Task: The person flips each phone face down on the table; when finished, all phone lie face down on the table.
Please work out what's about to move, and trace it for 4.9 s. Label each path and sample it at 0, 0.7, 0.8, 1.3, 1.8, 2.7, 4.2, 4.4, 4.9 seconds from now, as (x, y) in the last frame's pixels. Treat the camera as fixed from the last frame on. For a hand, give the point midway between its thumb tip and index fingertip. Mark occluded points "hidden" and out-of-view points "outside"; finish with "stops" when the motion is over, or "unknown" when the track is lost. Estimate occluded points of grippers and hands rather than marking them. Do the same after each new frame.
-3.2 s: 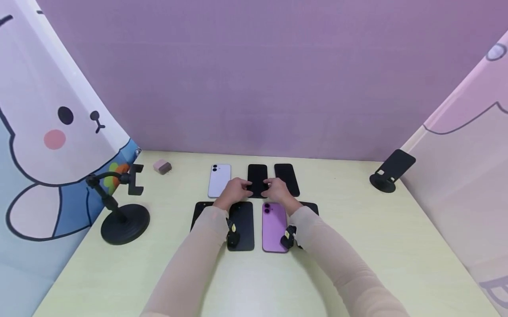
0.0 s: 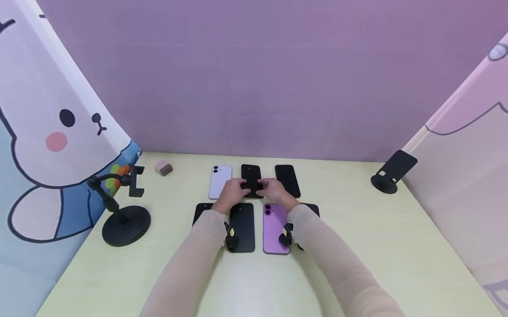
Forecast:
left hand: (247, 185) (246, 187) (246, 187) (272, 184) (281, 188) (282, 188) (287, 182) (288, 179) (286, 175)
right hand: (255, 187) (255, 187) (256, 187) (284, 182) (292, 186) (292, 187) (293, 176) (292, 176) (288, 178)

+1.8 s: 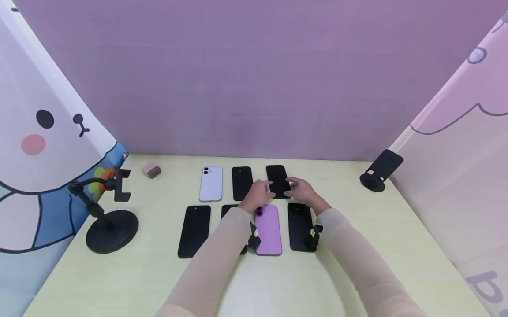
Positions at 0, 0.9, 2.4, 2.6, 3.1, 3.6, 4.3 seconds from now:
left hand: (273, 188) (274, 189) (278, 182) (280, 180) (277, 175) (274, 179) (270, 185)

